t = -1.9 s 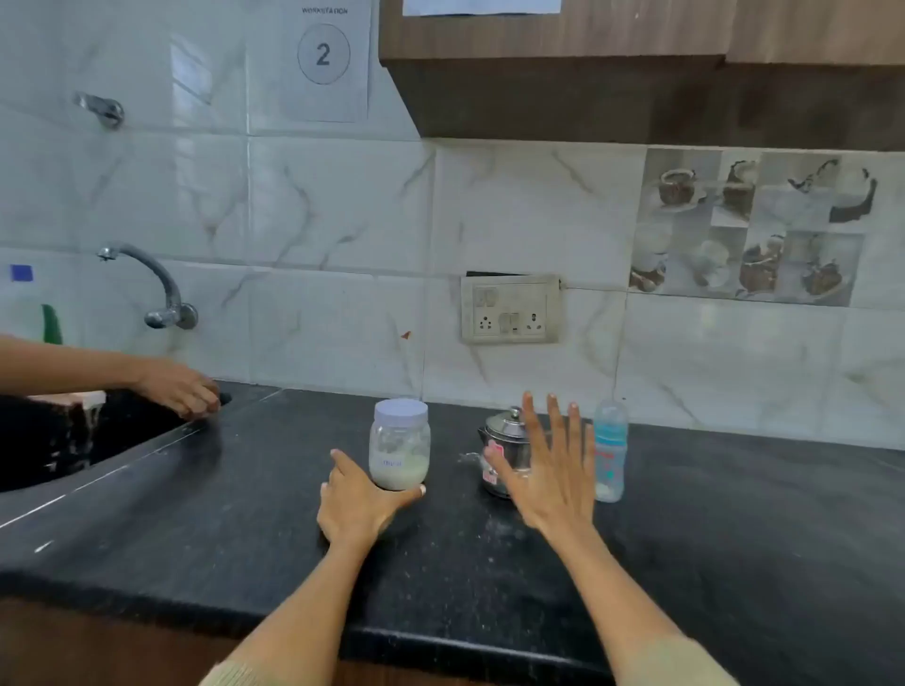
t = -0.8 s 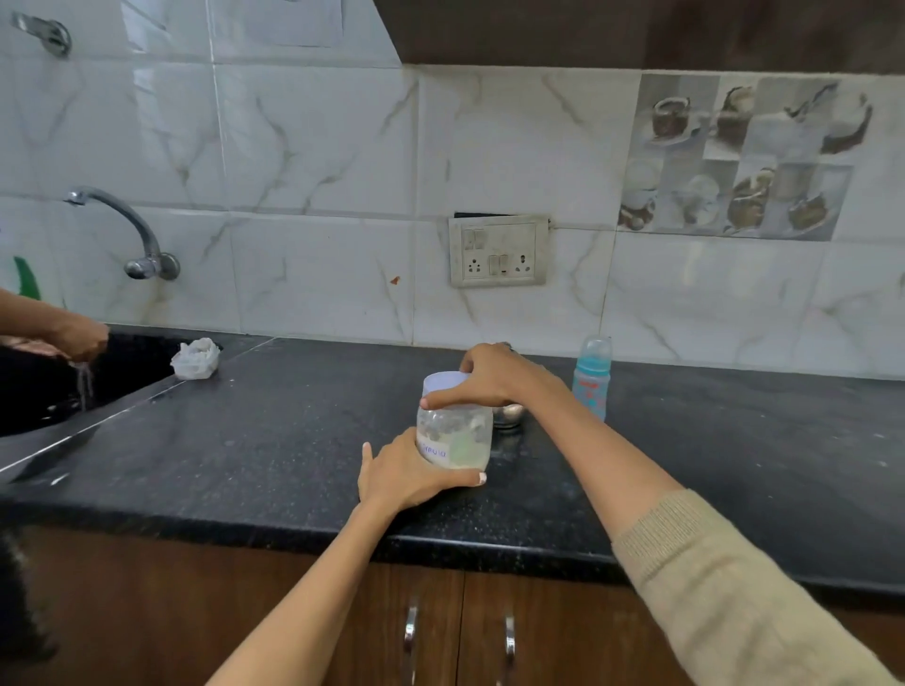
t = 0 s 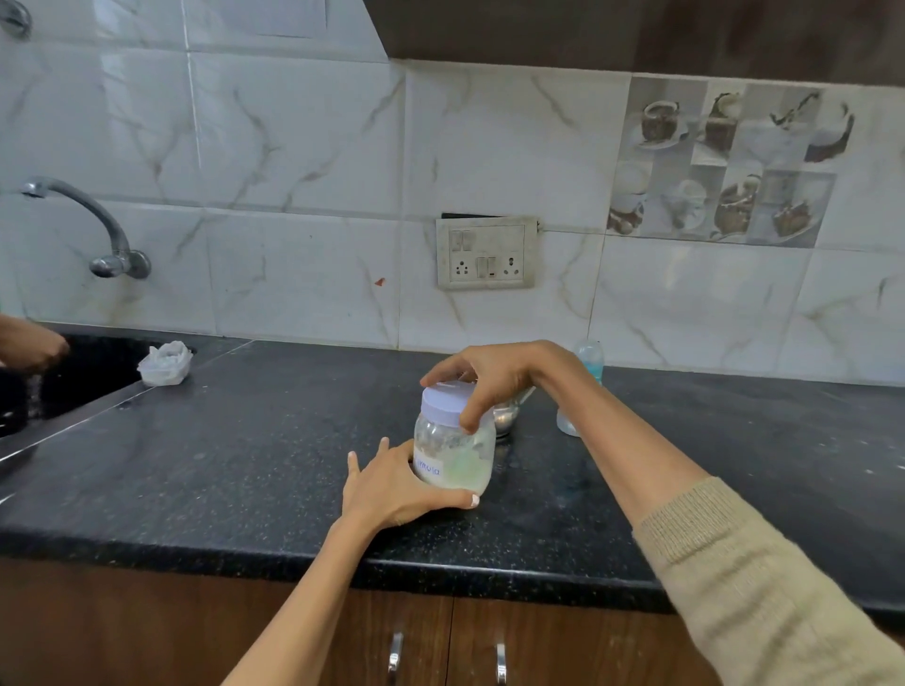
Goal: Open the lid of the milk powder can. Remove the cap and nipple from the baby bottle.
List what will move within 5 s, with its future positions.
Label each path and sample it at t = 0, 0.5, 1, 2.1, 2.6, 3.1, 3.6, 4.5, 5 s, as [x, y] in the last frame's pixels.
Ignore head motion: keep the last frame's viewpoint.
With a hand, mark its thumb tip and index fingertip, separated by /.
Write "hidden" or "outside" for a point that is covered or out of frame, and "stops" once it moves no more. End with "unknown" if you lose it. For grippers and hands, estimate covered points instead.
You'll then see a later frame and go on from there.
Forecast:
clear milk powder jar: [454, 453] [454, 452] [453, 452] [454, 451] [453, 449] [452, 444] [437, 439] [395, 420] [395, 421]
lavender jar lid: [452, 402] [461, 405] [456, 402] [456, 402] [457, 387] [513, 370] [513, 455] [473, 487] [473, 489]
left hand: [477, 493]/[433, 437] [476, 495]/[431, 437] [475, 497]/[429, 440] [476, 496]/[431, 441] [477, 498]/[432, 443] [476, 494]/[435, 447] [471, 489]/[433, 452] [429, 468]/[405, 440] [422, 431]/[324, 389]
right hand: [460, 431]/[424, 388] [418, 412]/[406, 377] [437, 416]/[414, 381] [418, 412]/[427, 372] [468, 409]/[410, 387] [510, 394]/[502, 340] [512, 492]/[545, 460] [469, 520]/[502, 496] [567, 392]/[589, 387]

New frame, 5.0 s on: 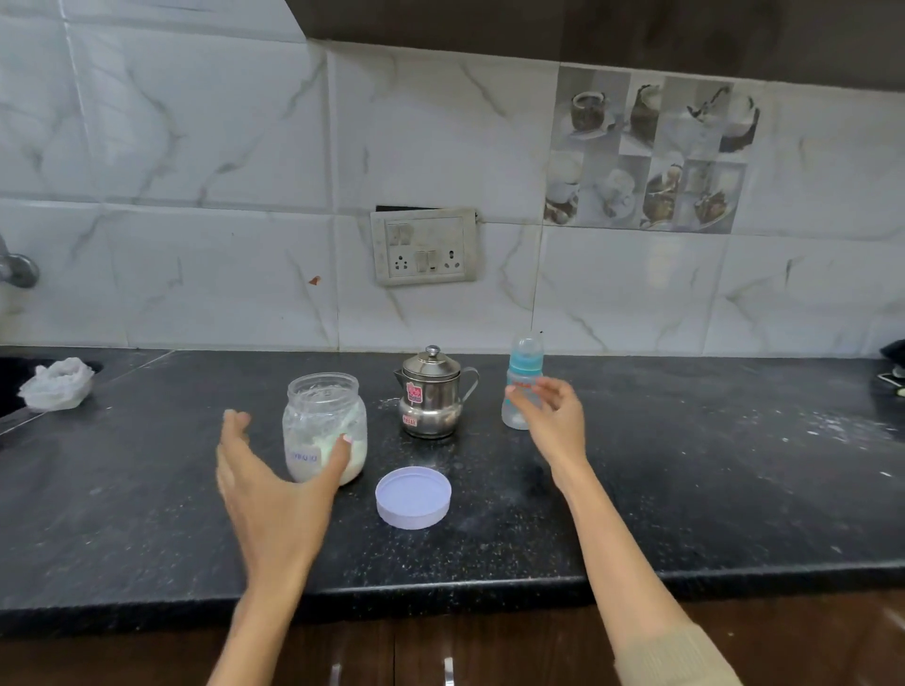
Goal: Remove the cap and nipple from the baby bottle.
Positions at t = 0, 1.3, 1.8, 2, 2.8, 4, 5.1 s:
printed baby bottle: [520, 402] [480, 470] [481, 466] [481, 466] [479, 464] stops
clear bottle cap: [527, 348] [482, 388] [479, 383] [479, 382] [478, 385] [472, 386] [532, 441]
bottle nipple with blue ring: [526, 362] [481, 410] [479, 412] [479, 411] [480, 407] [475, 413] [477, 402]
left hand: [351, 443]/[234, 406] [503, 417]/[477, 400] [497, 420]/[481, 402] [495, 417]/[484, 403] [497, 417]/[491, 406] [490, 419]/[480, 409] [490, 425]/[481, 402]
right hand: [507, 387]/[528, 381] [470, 468]/[493, 433] [444, 402]/[474, 385] [452, 404]/[466, 383] [459, 414]/[476, 399] [434, 393]/[461, 390] [536, 463]/[510, 443]

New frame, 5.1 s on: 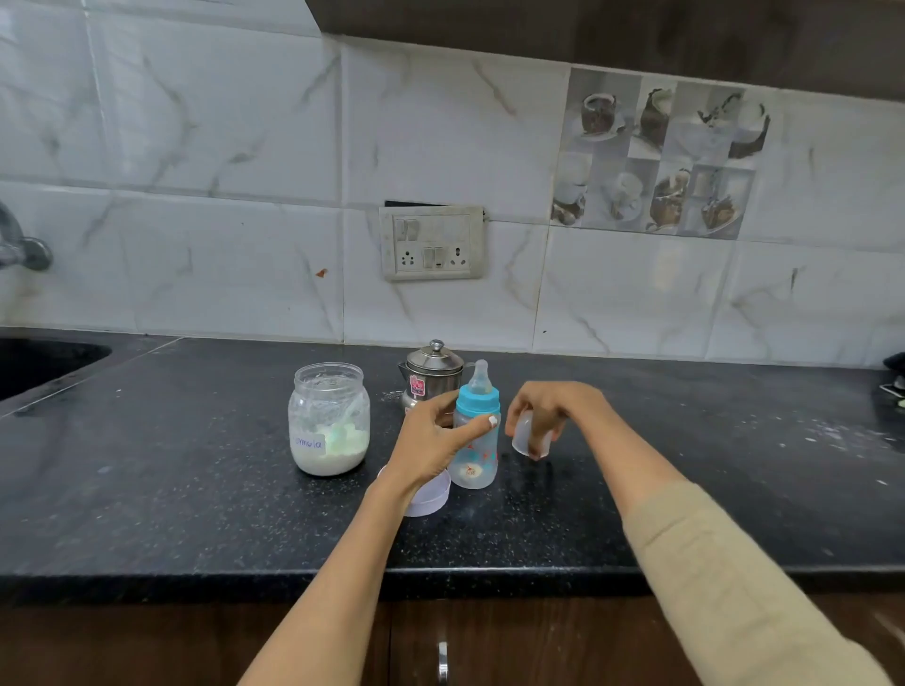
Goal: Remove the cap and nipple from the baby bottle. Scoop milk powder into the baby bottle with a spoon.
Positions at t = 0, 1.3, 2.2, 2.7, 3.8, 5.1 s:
bottle nipple with blue ring: [479, 395] [478, 395] [558, 475] stops
mint green measuring spoon: [339, 430] [339, 430] [339, 430] [339, 430] [343, 428] [334, 379]
left hand: [491, 418]/[483, 396] [492, 421]/[479, 404] [491, 424]/[474, 401] [490, 412]/[446, 368] [351, 467]/[312, 424] [351, 464]/[312, 425]
right hand: [535, 458]/[510, 438] [472, 407]/[453, 386] [558, 487]/[529, 460] [463, 390]/[442, 354] [330, 400]/[366, 367] [342, 366]/[359, 364]

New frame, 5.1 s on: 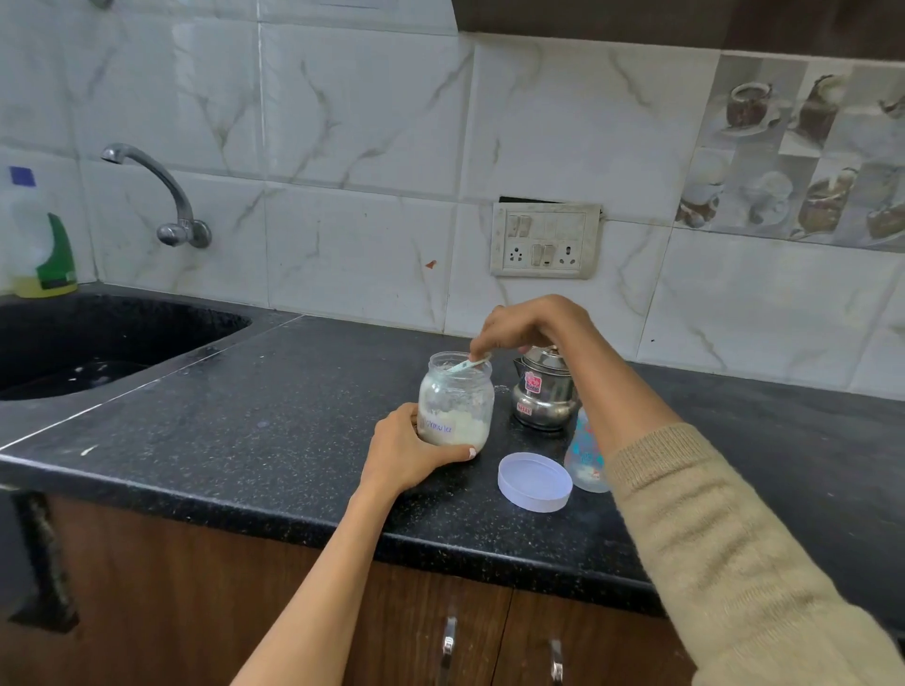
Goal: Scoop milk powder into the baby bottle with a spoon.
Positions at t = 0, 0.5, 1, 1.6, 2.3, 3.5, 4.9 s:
mint green measuring spoon: [461, 368] [475, 365] [551, 340] [628, 391] [627, 399] [627, 395] [462, 398]
left hand: [474, 450]/[435, 409] [474, 452]/[431, 410] [473, 411]/[381, 351] [644, 440]/[586, 403] [628, 442]/[589, 411] [629, 443]/[583, 404] [480, 445]/[433, 424]
right hand: [470, 355]/[481, 355] [501, 361]/[505, 373] [580, 344]/[588, 349] [658, 392]/[672, 399] [653, 397]/[664, 405] [661, 395]/[657, 402] [462, 363]/[470, 373]

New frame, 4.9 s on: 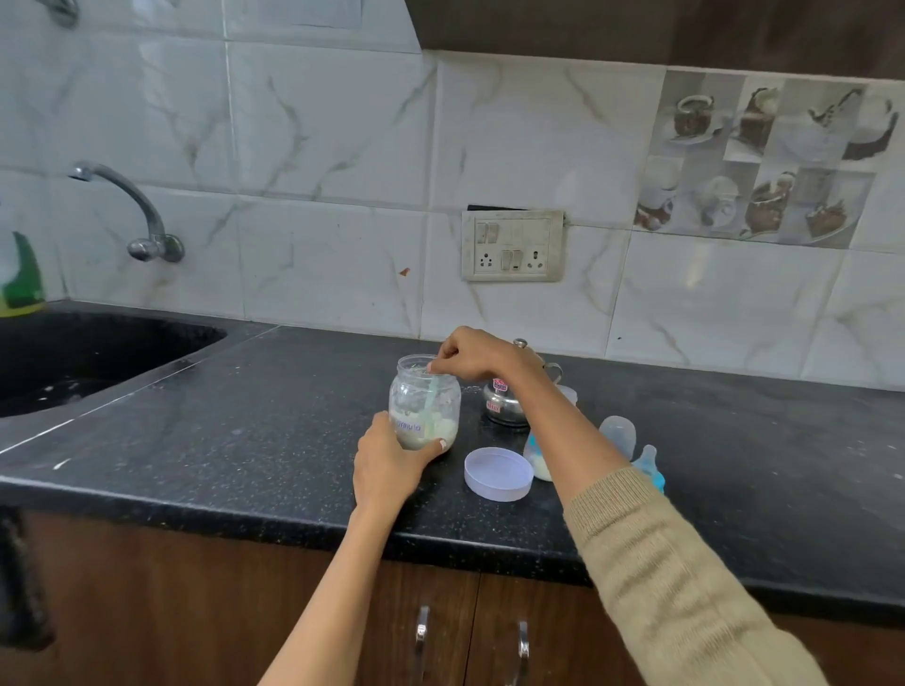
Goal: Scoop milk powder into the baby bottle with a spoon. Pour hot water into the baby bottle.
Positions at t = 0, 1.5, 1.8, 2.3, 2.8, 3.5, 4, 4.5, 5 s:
mint green measuring spoon: [430, 397] [432, 418] stops
small steel kettle: [512, 389] [512, 389] [512, 389] [517, 383] [601, 343] [613, 396] [618, 388] [622, 381] [620, 380]
left hand: [448, 441]/[404, 424] [575, 444]/[549, 412] [572, 442]/[554, 406] [574, 442]/[554, 403] [569, 441]/[538, 402] [559, 436]/[524, 397] stops
right hand: [429, 364]/[438, 373] [585, 393]/[580, 395] [557, 357]/[554, 365] [552, 370]/[544, 363] [642, 318]/[627, 311] [645, 350]/[627, 345] [634, 336]/[618, 334] [631, 327]/[615, 328] [632, 327]/[610, 325]

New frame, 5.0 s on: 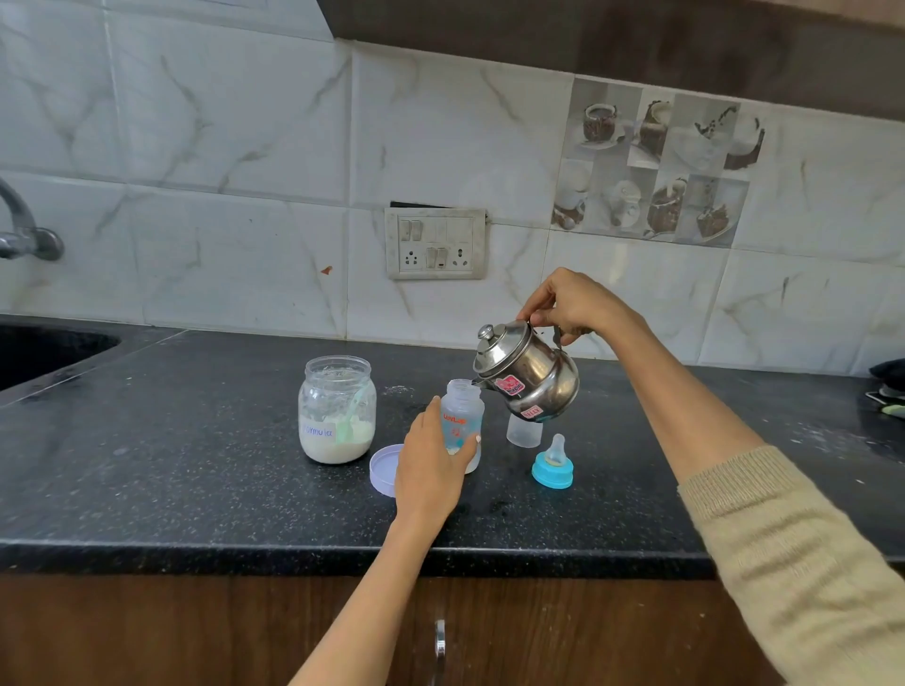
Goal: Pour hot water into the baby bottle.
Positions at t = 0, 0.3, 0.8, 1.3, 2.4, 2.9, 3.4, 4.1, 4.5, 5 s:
small steel kettle: [526, 373] [523, 370] [515, 366] [517, 365] [518, 366] [517, 366] [514, 361] stops
right hand: [539, 321]/[520, 320] [533, 316]/[513, 316] [527, 311]/[505, 313] [527, 314]/[508, 316] [526, 315]/[506, 312] [523, 313]/[505, 312] [522, 312]/[499, 311] [516, 309]/[497, 308] stops

